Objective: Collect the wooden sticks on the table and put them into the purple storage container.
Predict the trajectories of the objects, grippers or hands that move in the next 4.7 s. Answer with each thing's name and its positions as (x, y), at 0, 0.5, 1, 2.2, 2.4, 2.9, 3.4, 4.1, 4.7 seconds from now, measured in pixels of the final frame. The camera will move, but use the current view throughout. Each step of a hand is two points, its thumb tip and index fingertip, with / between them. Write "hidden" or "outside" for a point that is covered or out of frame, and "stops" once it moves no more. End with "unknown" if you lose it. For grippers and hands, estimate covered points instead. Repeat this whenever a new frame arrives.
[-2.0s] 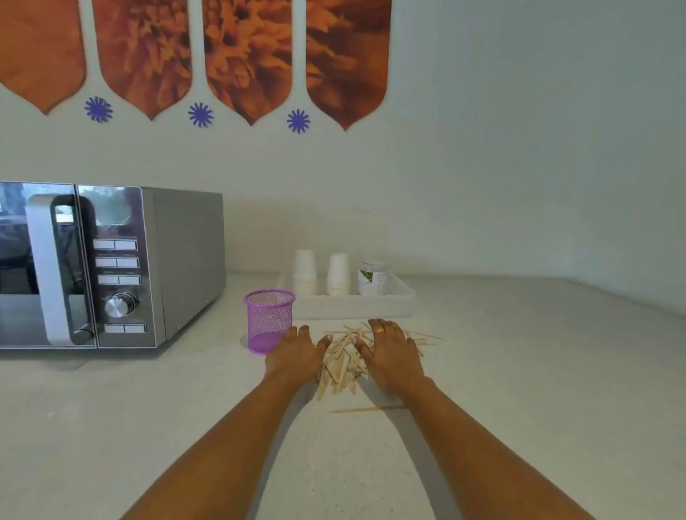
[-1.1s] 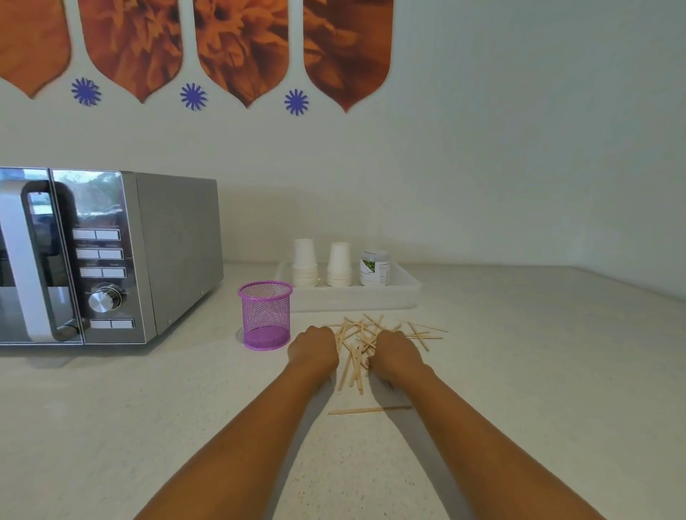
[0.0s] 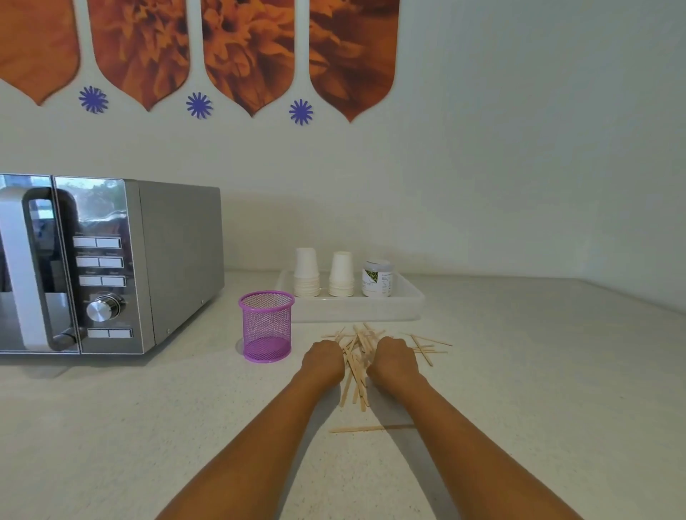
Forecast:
bunch of wooden sticks: (358, 363) (355, 363) (354, 363) (321, 298) (311, 279) (284, 253) (275, 262) (273, 312) (272, 316)
left hand: (331, 360)/(329, 357) (349, 334)/(359, 352) (354, 339)/(367, 347) (320, 280)/(328, 282) (291, 278)/(285, 268) (282, 300)/(251, 275) (288, 306)/(257, 278) (288, 305)/(257, 278) (311, 294)/(311, 282)
right hand: (379, 364)/(376, 369) (362, 347)/(363, 354) (356, 345)/(350, 352) (321, 302)/(308, 300) (308, 285)/(299, 290) (283, 252)/(277, 253) (272, 266)/(268, 266) (277, 263)/(269, 272) (344, 301)/(341, 306)

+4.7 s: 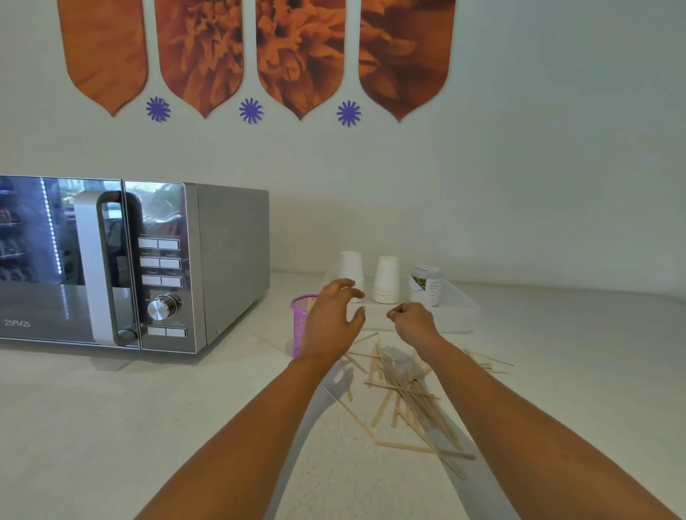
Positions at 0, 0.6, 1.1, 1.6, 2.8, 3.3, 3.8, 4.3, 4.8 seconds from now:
bunch of wooden sticks: (407, 397) (424, 413) (422, 412) (409, 380) (411, 355) (417, 358) (431, 359) (409, 367) (399, 358)
left hand: (362, 303)/(362, 289) (379, 373)/(372, 369) (383, 360)/(401, 371) (371, 358)/(378, 340) (379, 349)/(380, 343) (375, 352)/(380, 342) (370, 347)/(371, 343) (387, 343)/(408, 344) (392, 316)/(403, 326)
right hand: (395, 311)/(391, 315) (403, 372)/(424, 386) (411, 386)/(403, 384) (416, 384)/(413, 378) (428, 371)/(420, 367) (433, 370)/(430, 378) (438, 370)/(433, 375) (412, 341)/(404, 363) (396, 341)/(395, 350)

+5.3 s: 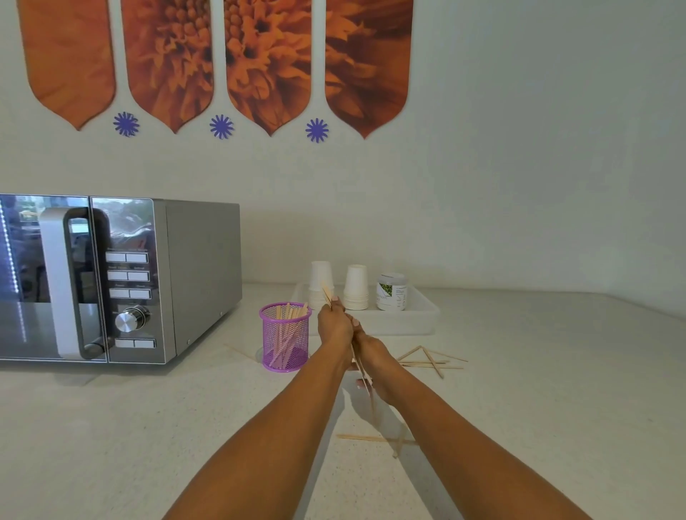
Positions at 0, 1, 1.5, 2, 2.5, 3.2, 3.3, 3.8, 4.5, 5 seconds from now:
bunch of wooden sticks: (350, 339) (324, 292) (297, 266) (292, 300) (285, 331) stops
bunch of wooden sticks: hidden hidden hidden hidden hidden (377, 357) (377, 357) (377, 357) (362, 369) (372, 386)
left hand: (331, 297)/(346, 306) (325, 295)/(338, 297) (302, 271)/(316, 267) (296, 295)/(296, 298) (275, 298)/(276, 289) (359, 353)/(346, 343) (358, 355)/(342, 347) (349, 350)/(334, 350) (336, 351)/(337, 347) (341, 358)/(331, 352)
right hand: (355, 324)/(337, 344) (326, 281)/(322, 287) (290, 256)/(296, 254) (299, 280)/(299, 271) (328, 294)/(322, 291) (395, 345)/(411, 339) (396, 347)/(413, 341) (396, 347)/(413, 352) (352, 345)/(356, 336) (360, 354)/(373, 370)

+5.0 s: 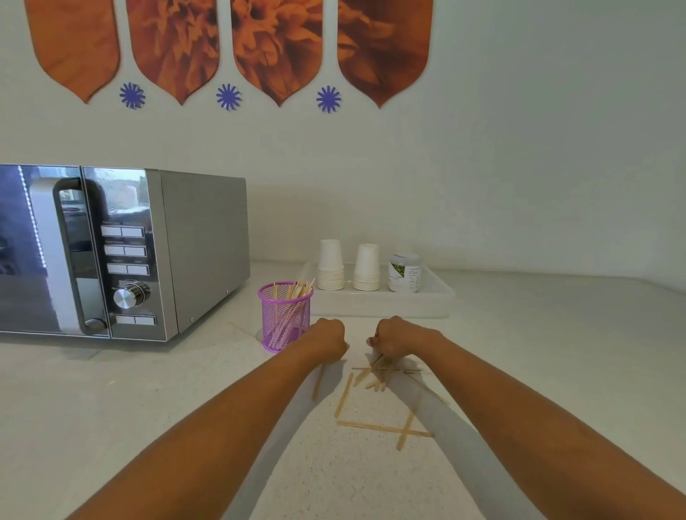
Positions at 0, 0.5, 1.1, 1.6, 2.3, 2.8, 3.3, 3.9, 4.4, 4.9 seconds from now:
bunch of wooden sticks: (378, 371) (389, 374) (379, 378) (383, 378) (376, 367) (366, 354) (360, 353) (401, 351) (422, 348) (428, 348)
left hand: (346, 341)/(337, 334) (350, 354)/(346, 350) (374, 365)/(365, 357) (391, 416)/(379, 370) (350, 371)/(361, 357) (340, 354)/(342, 330) (346, 358)/(353, 342) (394, 387)/(406, 368) (391, 383)/(410, 380) (404, 379)/(412, 372)
right hand: (367, 337)/(380, 355) (443, 364)/(449, 369) (389, 365)/(388, 355) (373, 391)/(392, 379) (397, 368)/(383, 359) (362, 368)/(378, 360) (376, 350)/(375, 357) (390, 354)/(406, 352) (418, 352)/(432, 346) (420, 351)/(433, 346)

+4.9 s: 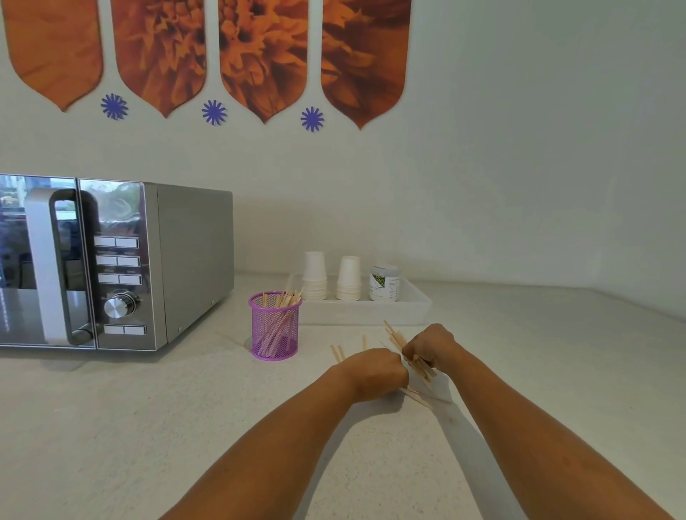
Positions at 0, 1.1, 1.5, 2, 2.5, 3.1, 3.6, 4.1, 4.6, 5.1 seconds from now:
bunch of wooden sticks: (409, 352) (356, 338) (337, 300) (276, 254) (267, 277) (276, 313) stops
few wooden sticks: hidden hidden hidden hidden hidden hidden hidden (424, 400) (407, 384) (368, 358)
left hand: (388, 380)/(395, 374) (346, 340)/(349, 333) (333, 311)/(339, 299) (276, 258)/(273, 244) (267, 283)/(268, 270) (279, 284)/(270, 261) (345, 319)/(351, 314) (342, 359)/(322, 355) (325, 357)/(317, 350) (322, 355)/(314, 344)
right hand: (402, 354)/(414, 350) (353, 340)/(355, 332) (343, 301)/(335, 301) (280, 259)/(279, 252) (273, 283)/(271, 278) (310, 281)/(306, 274) (353, 333)/(360, 332) (382, 392)/(388, 383) (372, 376)/(377, 373) (371, 337)/(368, 334)

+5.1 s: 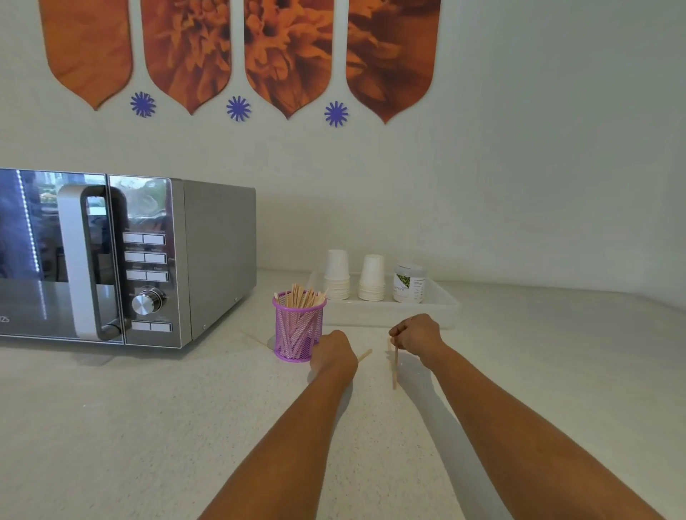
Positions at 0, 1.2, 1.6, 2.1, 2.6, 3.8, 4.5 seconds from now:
few wooden sticks: (394, 362) (388, 358) (387, 362) (371, 339) (359, 342) (337, 269) (314, 305)
left hand: (347, 358)/(338, 346) (347, 352)/(344, 342) (351, 354)/(346, 344) (349, 349)/(350, 356) (357, 343)/(362, 345) (278, 284)/(279, 284) (266, 293)/(282, 309)
right hand: (397, 340)/(394, 337) (393, 357)/(392, 354) (384, 358)/(388, 355) (368, 340)/(364, 339) (354, 330)/(357, 326) (336, 260)/(336, 262) (311, 283)/(321, 289)

